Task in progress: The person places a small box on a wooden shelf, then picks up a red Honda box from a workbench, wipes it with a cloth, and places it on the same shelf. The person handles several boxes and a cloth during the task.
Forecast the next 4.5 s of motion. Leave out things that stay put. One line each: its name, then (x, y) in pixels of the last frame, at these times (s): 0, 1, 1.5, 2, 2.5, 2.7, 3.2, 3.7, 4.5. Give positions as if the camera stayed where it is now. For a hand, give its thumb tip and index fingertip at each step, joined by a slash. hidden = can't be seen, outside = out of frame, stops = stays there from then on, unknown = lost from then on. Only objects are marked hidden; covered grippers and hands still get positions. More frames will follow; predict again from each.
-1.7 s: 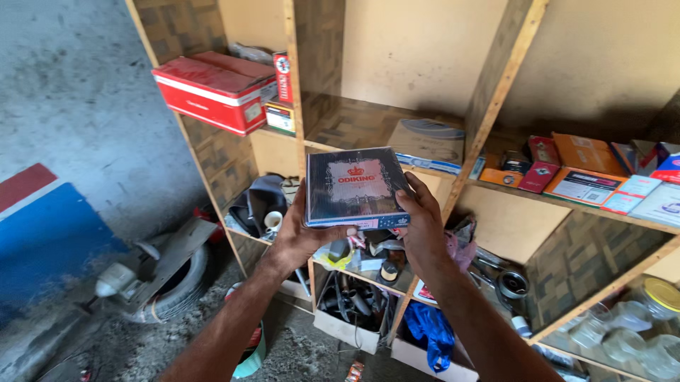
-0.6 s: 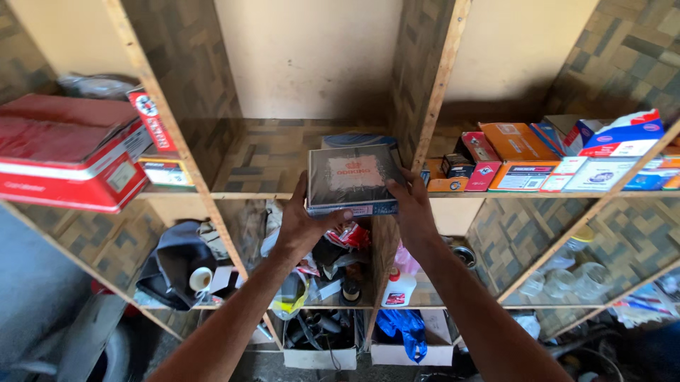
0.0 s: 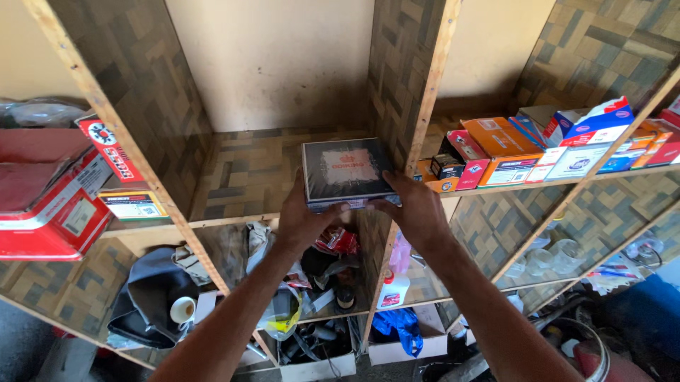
dark Odiking box: (347, 173) (351, 161) stops
left hand: (347, 206)/(323, 171) (325, 201)/(318, 162) (330, 197)/(320, 162) (329, 195)/(322, 162) (332, 196)/(313, 157) stops
right hand: (372, 203)/(386, 173) (402, 194)/(387, 172) (402, 194)/(391, 171) (396, 190)/(388, 168) (400, 189)/(389, 169) (400, 190)/(390, 168) (407, 187)/(423, 164) (400, 186)/(400, 172) (403, 190)/(401, 171)

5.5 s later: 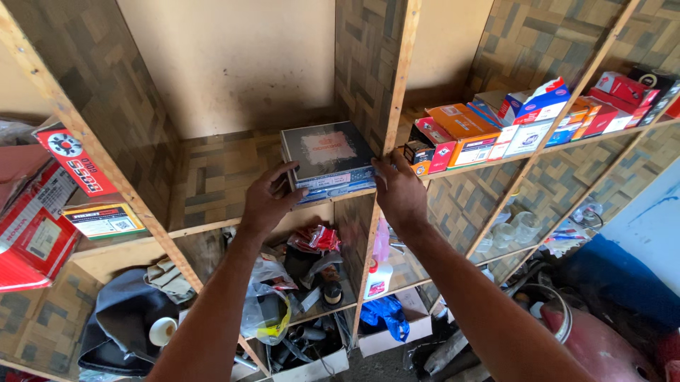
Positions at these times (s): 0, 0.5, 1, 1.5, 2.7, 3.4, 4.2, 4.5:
left hand: (307, 194)/(298, 164) (311, 199)/(298, 162) (309, 197)/(293, 160) (319, 191)/(313, 164) (312, 199)/(309, 164) (307, 196)/(292, 169) (302, 201)/(297, 176) (310, 203)/(298, 170)
right hand: (375, 178)/(373, 161) (335, 183)/(345, 150) (333, 183)/(344, 154) (330, 183)/(344, 154) (327, 189)/(328, 162) (326, 188)/(329, 163) (322, 188)/(328, 161) (309, 204)/(298, 170)

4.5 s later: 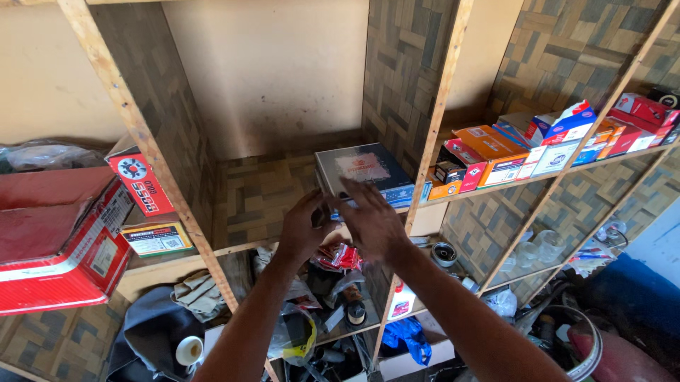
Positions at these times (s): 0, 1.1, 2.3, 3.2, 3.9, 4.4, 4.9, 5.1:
left hand: (339, 225)/(327, 192) (338, 220)/(325, 194) (334, 219)/(325, 192) (344, 232)/(336, 194) (351, 248)/(323, 214) (330, 277)/(294, 243) outside/(210, 353) outside
right hand: (340, 226)/(330, 193) (368, 206)/(369, 184) (387, 204)/(384, 184) (381, 213)/(376, 189) (378, 225)/(376, 185) (351, 250)/(353, 206) (304, 335)/(294, 277) outside/(269, 339)

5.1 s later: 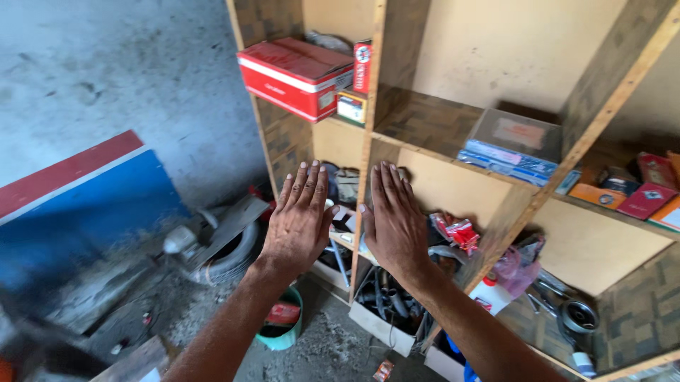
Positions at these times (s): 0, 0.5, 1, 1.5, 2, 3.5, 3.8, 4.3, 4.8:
left hand: (334, 208)/(321, 168) (258, 240)/(236, 200) (203, 286)/(162, 250) (196, 341)/(138, 312) outside outside outside outside outside
right hand: (365, 207)/(379, 167) (287, 249)/(282, 201) (221, 287)/(214, 236) (213, 334)/(200, 283) (203, 381)/(182, 329) outside outside outside outside

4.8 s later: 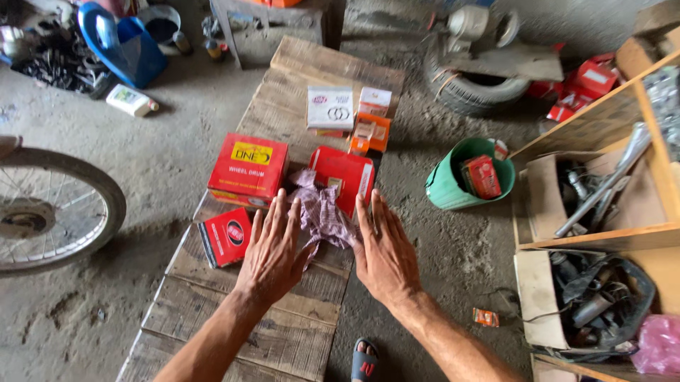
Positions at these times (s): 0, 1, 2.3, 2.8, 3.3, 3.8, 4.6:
flat red Honda box: (340, 180) (340, 180) (335, 190) (332, 193) (323, 206) (316, 222) (324, 215)
purple and white striped cloth: (320, 214) (321, 217) (358, 215) (356, 215) (355, 219) (354, 226) (373, 222)
left hand: (314, 245)/(293, 197) (319, 230)/(318, 209) (311, 214)/(299, 202) (309, 225)/(292, 212) (303, 225)/(285, 224) (311, 229)/(308, 227) (310, 222)/(311, 218)
right hand: (355, 242)/(364, 196) (340, 252)/(347, 215) (357, 229)/(364, 207) (358, 229)/(364, 206) (357, 231)/(362, 211) (361, 242)/(366, 221) (372, 235)/(372, 223)

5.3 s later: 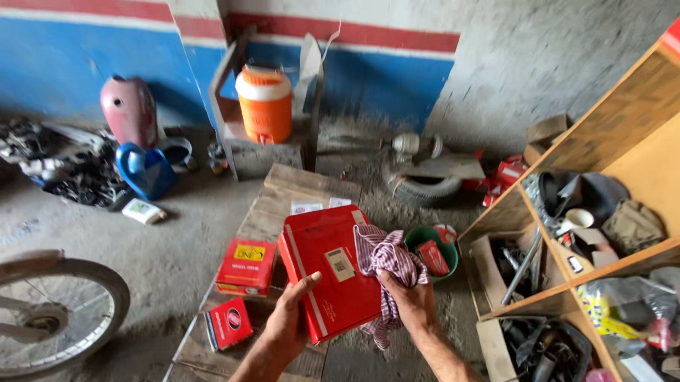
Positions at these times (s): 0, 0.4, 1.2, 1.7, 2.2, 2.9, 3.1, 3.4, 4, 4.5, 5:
flat red Honda box: (335, 271) (352, 260) (372, 257) (417, 274) (429, 299) (393, 306) (368, 303) (342, 305) (345, 299) (325, 298) (319, 286)
purple and white striped cloth: (388, 268) (419, 265) (454, 260) (504, 274) (524, 290) (482, 233) (436, 274) (401, 293) (326, 355) (353, 378) outside
left hand: (313, 277)/(321, 268) (297, 253)/(338, 250) (297, 250)/(351, 227) (354, 272)/(396, 234) (373, 322)/(397, 269) (331, 323)/(365, 281) (311, 319)/(352, 279) (285, 318)/(332, 280) (279, 311)/(320, 295) (260, 319)/(317, 281) (250, 308)/(304, 283)
right hand: (381, 273)/(389, 256) (412, 265)/(420, 246) (443, 260)/(449, 243) (496, 270)/(491, 250) (509, 287)/(515, 249) (475, 219)/(491, 189) (422, 268)/(432, 238) (406, 279)/(407, 274) outside/(309, 355) outside outside

